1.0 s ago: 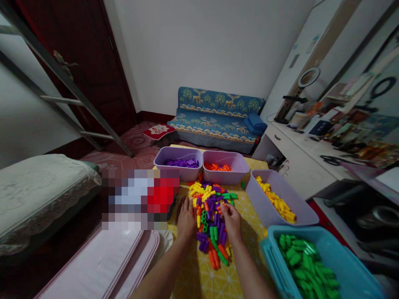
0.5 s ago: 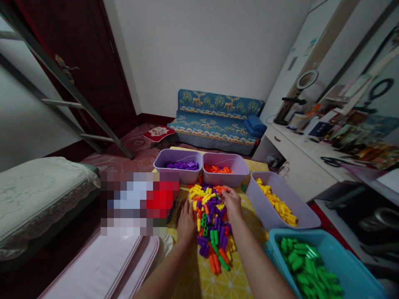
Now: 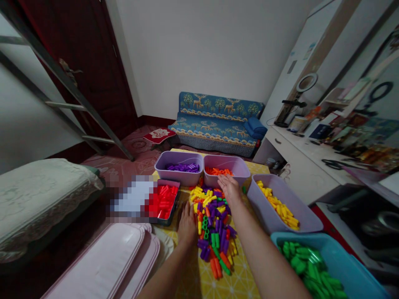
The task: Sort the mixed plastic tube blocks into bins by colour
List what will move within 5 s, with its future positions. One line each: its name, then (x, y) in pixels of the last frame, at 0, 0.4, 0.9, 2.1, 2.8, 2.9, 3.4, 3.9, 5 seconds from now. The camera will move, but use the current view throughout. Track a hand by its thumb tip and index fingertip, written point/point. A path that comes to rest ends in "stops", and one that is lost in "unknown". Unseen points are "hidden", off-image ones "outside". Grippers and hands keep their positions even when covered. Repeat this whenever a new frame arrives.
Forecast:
yellow tube block: hidden (208, 201) (208, 205) (266, 190) hidden hidden hidden hidden hidden
green tube block: hidden hidden hidden hidden hidden hidden (227, 210) (309, 247) hidden
purple tube block: hidden hidden hidden hidden hidden hidden (231, 215) (303, 256) (304, 261)
right hand: (221, 177)/(224, 173) (226, 199)/(226, 192) (214, 208)/(208, 202) (274, 198)/(269, 196) (227, 210)/(222, 202) (225, 210)/(223, 203) (226, 212)/(229, 208) (304, 238)/(291, 221) (223, 216)/(221, 212)

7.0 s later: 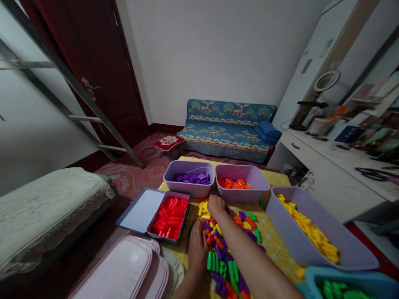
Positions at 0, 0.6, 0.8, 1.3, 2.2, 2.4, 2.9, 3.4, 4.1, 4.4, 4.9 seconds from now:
pile of mixed tube blocks: hidden (228, 252) (230, 259) (229, 256) (229, 256) (228, 254) (231, 257) (228, 262) (228, 264) (229, 260) (231, 257)

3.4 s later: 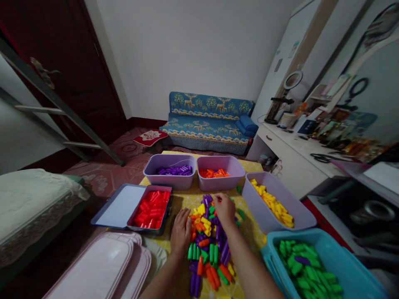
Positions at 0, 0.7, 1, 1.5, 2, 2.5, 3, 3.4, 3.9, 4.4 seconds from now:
pile of mixed tube blocks: (208, 241) (208, 243) (208, 239) (210, 237) (211, 237) (211, 237) (208, 237) (207, 237) (208, 234) (210, 232)
left hand: (189, 218)/(191, 211) (188, 218)/(190, 211) (188, 218)/(190, 211) (188, 218)/(191, 212) (188, 218)/(191, 212) (188, 218)/(190, 212) (186, 218)/(188, 212) (185, 218)/(188, 212) (187, 219)/(188, 212) (202, 227)/(204, 219)
right hand: (216, 197)/(214, 198) (207, 217)/(203, 212) (217, 263)/(225, 237) (214, 250)/(225, 229) (237, 267)/(245, 247) (250, 290)/(246, 276) (230, 241)/(235, 227) (234, 230)/(228, 216) (227, 226)/(225, 210) (227, 226)/(225, 211)

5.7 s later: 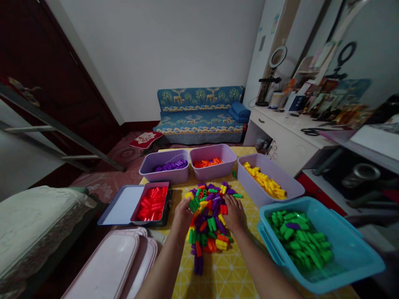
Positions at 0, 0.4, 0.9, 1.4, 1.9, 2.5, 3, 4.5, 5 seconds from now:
green tube block: (194, 205) (189, 212) hidden hidden hidden hidden hidden hidden hidden
yellow tube block: (189, 196) (189, 196) (199, 198) (206, 193) (206, 204) (265, 175) hidden hidden hidden
left hand: (192, 198)/(191, 200) (188, 201)/(189, 202) (201, 199)/(200, 202) (209, 194)/(208, 195) (204, 206)/(206, 201) (190, 214)/(185, 204) (191, 207)/(187, 199) stops
right hand: (225, 209)/(222, 197) (226, 209)/(222, 197) (225, 207)/(222, 196) (227, 207)/(222, 197) (210, 208)/(209, 200) (259, 172)/(259, 175) (218, 198)/(216, 193) (213, 206)/(212, 213) (223, 200)/(222, 204)

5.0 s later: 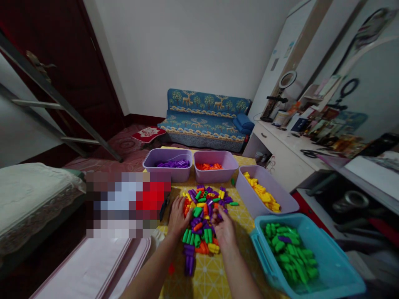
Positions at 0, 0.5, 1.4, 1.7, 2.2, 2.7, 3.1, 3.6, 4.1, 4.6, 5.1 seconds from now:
purple tube block: (284, 239) (284, 239) (284, 239) (284, 239) (294, 235) (291, 243) (288, 231) hidden hidden hidden hidden
purple tube block: (217, 216) (277, 229) (276, 237) (276, 239) (276, 239) (274, 240) (278, 223) hidden hidden hidden hidden
right hand: (223, 205)/(220, 208) (295, 232)/(276, 213) (276, 217)/(273, 213) (294, 248)/(285, 236) (291, 237)/(294, 236) (278, 236)/(283, 240) (269, 222)/(274, 224) (201, 215)/(203, 204) (228, 234)/(226, 229) (223, 226)/(220, 217) (200, 214)/(194, 210)

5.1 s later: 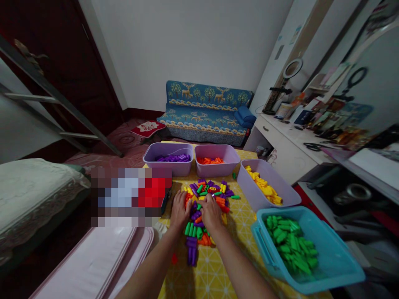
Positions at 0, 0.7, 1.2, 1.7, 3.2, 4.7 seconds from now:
green tube block: (200, 205) (287, 226) hidden hidden hidden hidden
right hand: (202, 207)/(196, 204) (278, 218)/(270, 214) (203, 247)/(202, 226) (212, 213)/(208, 205) (249, 216)/(244, 212) (227, 207)/(229, 198)

